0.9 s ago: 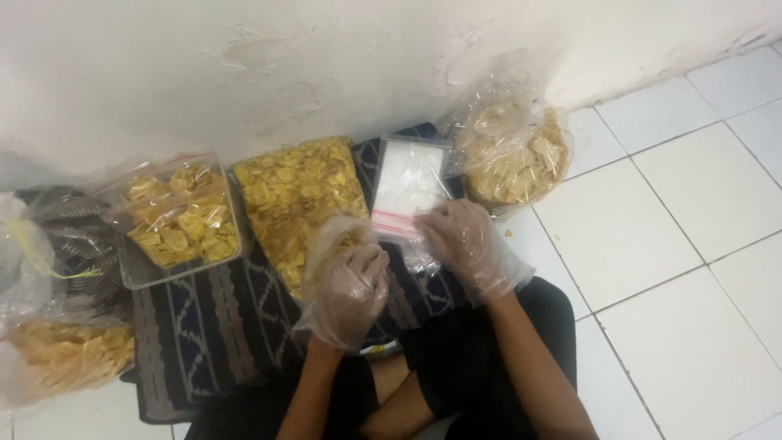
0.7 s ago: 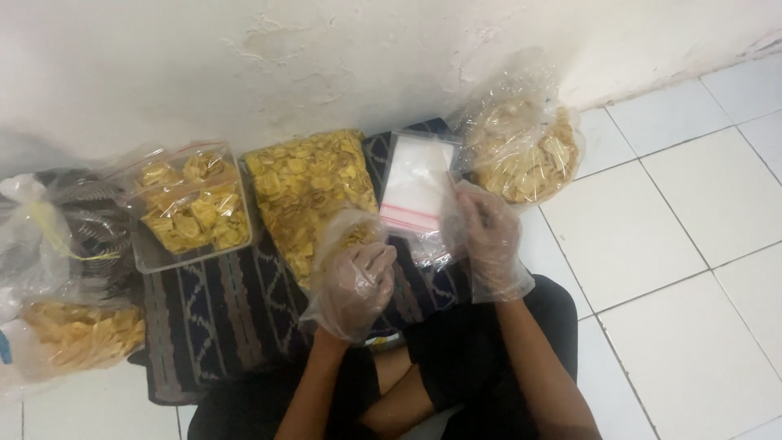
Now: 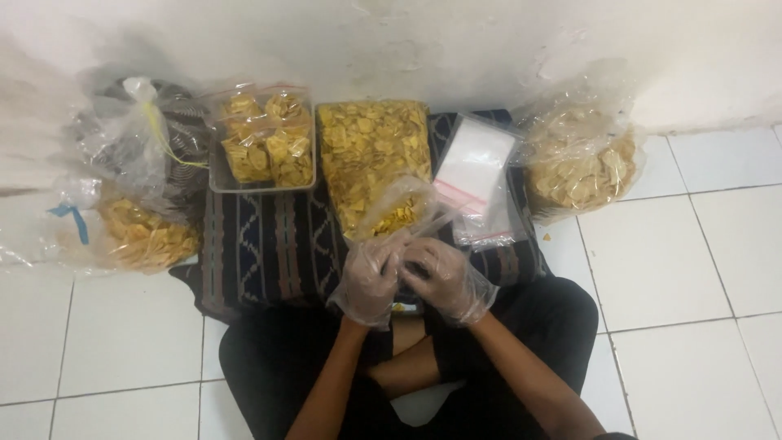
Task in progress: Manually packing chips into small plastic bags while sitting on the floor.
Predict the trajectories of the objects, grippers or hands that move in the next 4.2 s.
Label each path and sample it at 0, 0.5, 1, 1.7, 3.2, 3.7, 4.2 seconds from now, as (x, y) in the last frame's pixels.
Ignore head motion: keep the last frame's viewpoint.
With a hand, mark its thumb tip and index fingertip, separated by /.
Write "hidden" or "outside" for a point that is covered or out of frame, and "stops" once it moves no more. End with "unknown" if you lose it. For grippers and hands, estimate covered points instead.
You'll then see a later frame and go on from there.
small clear plastic bag: (418, 232) (400, 224) (402, 225) (401, 230) (413, 244) (402, 254) (402, 234)
left hand: (399, 243)/(396, 247) (399, 235)/(394, 235) (404, 241)/(395, 235) (402, 247)/(398, 253) (390, 265)/(393, 279) (416, 285)/(417, 293) (358, 267)/(361, 256)
right hand: (391, 262)/(400, 256) (393, 246)/(407, 244) (397, 242)/(399, 244) (399, 250)/(401, 251) (404, 262)/(407, 255) (412, 230)/(385, 227) (418, 271)/(424, 210)

